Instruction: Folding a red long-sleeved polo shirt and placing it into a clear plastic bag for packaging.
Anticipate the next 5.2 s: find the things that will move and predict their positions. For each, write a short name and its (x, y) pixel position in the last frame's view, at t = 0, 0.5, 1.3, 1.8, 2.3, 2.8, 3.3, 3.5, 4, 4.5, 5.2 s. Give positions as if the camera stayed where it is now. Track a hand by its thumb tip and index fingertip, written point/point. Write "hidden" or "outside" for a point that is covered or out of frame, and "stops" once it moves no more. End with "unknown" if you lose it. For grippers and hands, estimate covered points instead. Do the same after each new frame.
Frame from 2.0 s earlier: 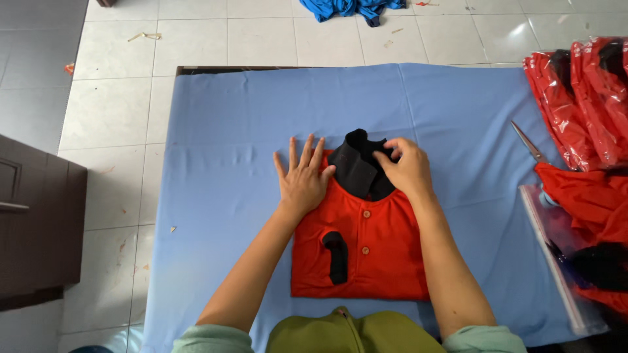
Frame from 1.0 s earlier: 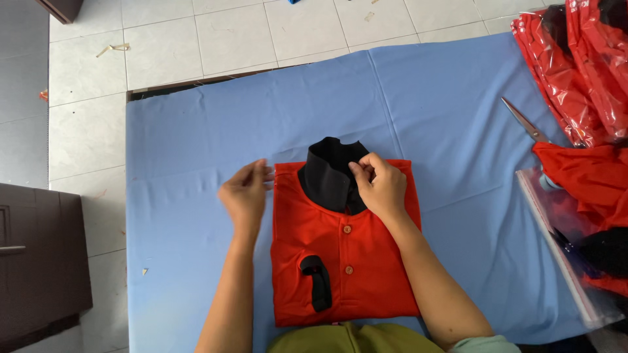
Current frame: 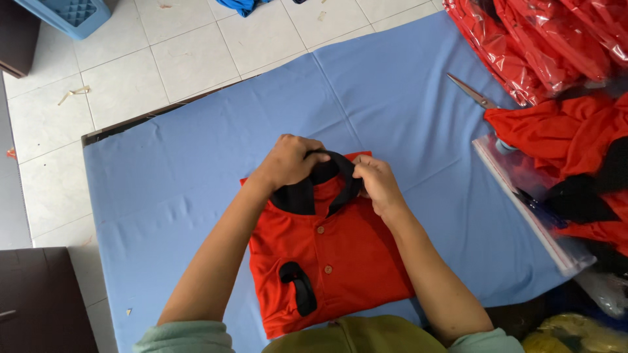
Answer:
left hand: (326, 162)/(326, 166) (327, 154)/(321, 164) (329, 153)/(310, 152) (309, 147)/(299, 149) (287, 178)/(273, 188) (275, 179)/(271, 186) (270, 185)/(271, 192) (267, 184)/(272, 185) (272, 183)/(268, 176) (265, 182)/(272, 188) (269, 193)/(269, 196)
right hand: (354, 179)/(351, 182) (349, 183)/(349, 189) (346, 217)/(345, 203) (351, 216)/(349, 220) (326, 166)/(331, 166) (339, 157)/(343, 160) (291, 218)/(286, 203) (286, 219)/(286, 226) (290, 199)/(282, 189) (305, 161)/(307, 159) (338, 183)/(345, 168)

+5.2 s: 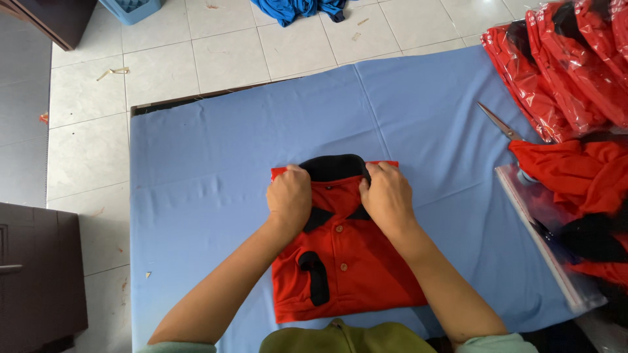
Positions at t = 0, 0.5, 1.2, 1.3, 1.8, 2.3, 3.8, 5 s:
left hand: (294, 187)/(294, 191) (289, 157)/(286, 180) (267, 172)/(260, 167) (275, 193)/(263, 168) (333, 271)/(315, 230) (406, 311)/(405, 292) (291, 293)/(274, 276) (282, 177)/(273, 176)
right hand: (364, 187)/(372, 174) (388, 173)/(386, 163) (405, 173)/(413, 156) (403, 182)/(413, 160) (385, 231)/(407, 199) (416, 182)/(419, 194) (401, 223)/(408, 236) (406, 248)/(415, 229)

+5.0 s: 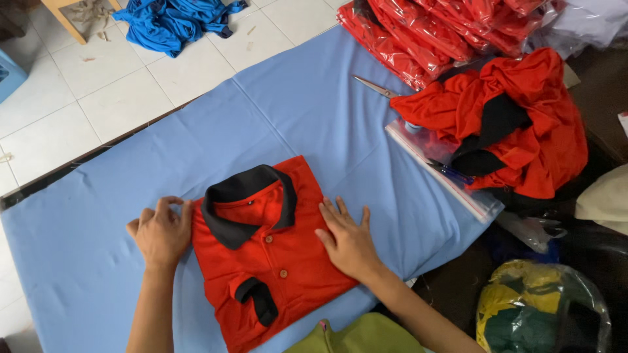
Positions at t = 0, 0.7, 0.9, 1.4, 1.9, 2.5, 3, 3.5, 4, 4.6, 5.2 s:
red polo shirt with black collar: (272, 250) (272, 250) (272, 250) (272, 250) (272, 250) (272, 250) (272, 250) (277, 251) (327, 230) (326, 230) (308, 238)
clear plastic bag: hidden hidden (445, 171) (444, 166) (460, 152) (228, 247) (146, 317) (141, 327) stops
blue thread snips: (449, 172) (421, 184) stops
left hand: (189, 209)/(179, 212) (127, 271)/(116, 259) (131, 262)/(107, 249) (135, 263)/(110, 249) (138, 260)/(114, 248) (73, 342)/(159, 265) outside outside (257, 282)/(225, 269) (301, 238)/(266, 233) (294, 242)/(282, 223)
right hand: (324, 230)/(328, 209) (421, 194)/(423, 179) (443, 179)/(445, 162) (465, 152)/(463, 154) (501, 109)/(502, 113) (262, 343)/outside (298, 228)/(318, 200) (315, 216)/(328, 214) (351, 185)/(374, 178) (341, 197)/(359, 179) (289, 277)/(311, 195)

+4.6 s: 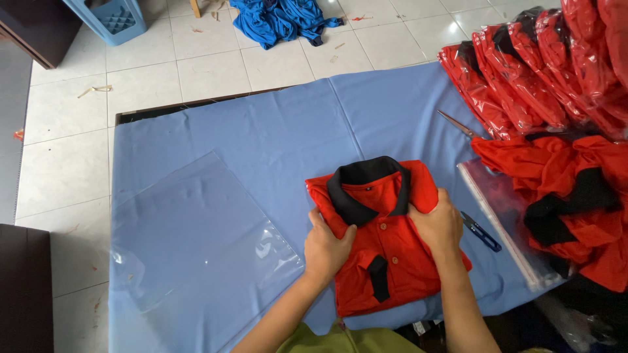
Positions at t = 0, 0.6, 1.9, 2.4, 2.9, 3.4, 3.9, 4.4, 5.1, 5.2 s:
red polo shirt with black collar: (385, 233) (374, 232) (361, 258) (355, 266) (344, 227) (399, 226) (417, 218) (363, 225) (371, 227) (369, 227)
clear plastic bag: (201, 260) (201, 260) (236, 208) (238, 221) (318, 191) (410, 204) (430, 214) (361, 219) (365, 226) (364, 227)
left hand: (357, 234)/(323, 219) (356, 232)/(344, 213) (283, 223)/(287, 211) (307, 230)/(303, 196) (425, 339)/(443, 311) (412, 286)/(365, 223) (379, 290)/(362, 247) (300, 262)/(310, 247) (335, 274)/(332, 260) (337, 277)/(339, 268)
right hand: (405, 209)/(426, 199) (340, 262)/(383, 196) (381, 258)/(373, 253) (346, 266)/(341, 242) (379, 244)/(376, 219) (383, 218)/(382, 195) (396, 212)/(395, 187) (358, 230)/(366, 194) (380, 242)/(395, 204) (390, 236)/(400, 203)

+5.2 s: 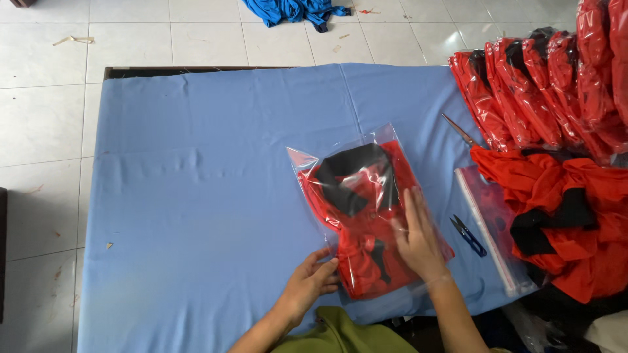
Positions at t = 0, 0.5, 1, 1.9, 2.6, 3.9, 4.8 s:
red polo shirt with black collar: (371, 219) (373, 217) (368, 213) (358, 195) (379, 177) (337, 173) (344, 178)
clear plastic bag: (368, 218) (371, 218) (366, 214) (357, 205) (375, 177) (336, 176) (343, 184)
left hand: (335, 265)/(334, 255) (333, 263)/(339, 263) (332, 265)/(332, 265) (322, 263)/(324, 264) (388, 184)/(391, 181) (369, 235)/(377, 213) (365, 246)/(379, 227)
right hand: (391, 229)/(404, 198) (344, 249)/(335, 226) (325, 231)/(313, 201) (349, 223)/(349, 188) (385, 242)/(387, 212) (403, 213)/(412, 202) (420, 225)/(424, 222)

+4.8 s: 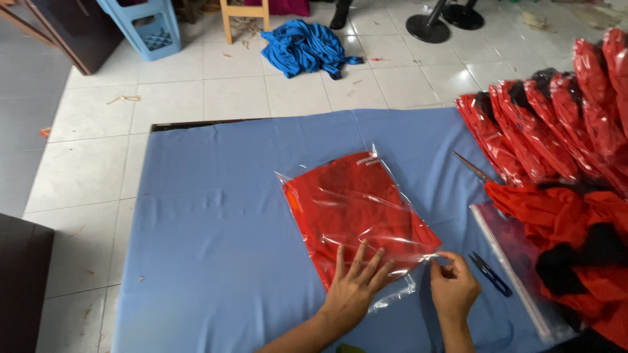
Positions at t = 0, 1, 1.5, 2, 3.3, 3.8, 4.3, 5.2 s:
red polo shirt with black collar: (357, 218) (354, 177) (344, 196) stops
clear plastic bag: (357, 224) (344, 182) (342, 198) (338, 197) (337, 197) (339, 199) (343, 200) (338, 207)
left hand: (380, 285)/(393, 266) (307, 228)/(315, 213) (291, 261)/(300, 246) (369, 251)/(376, 221) (359, 255)/(375, 226) (358, 264)/(368, 236) (298, 287)/(301, 275) (284, 279)/(287, 276)
right hand: (438, 264)/(442, 261) (387, 230)/(385, 212) (400, 265)/(397, 245) (366, 282)/(365, 281) (358, 273)/(356, 276) outside unknown

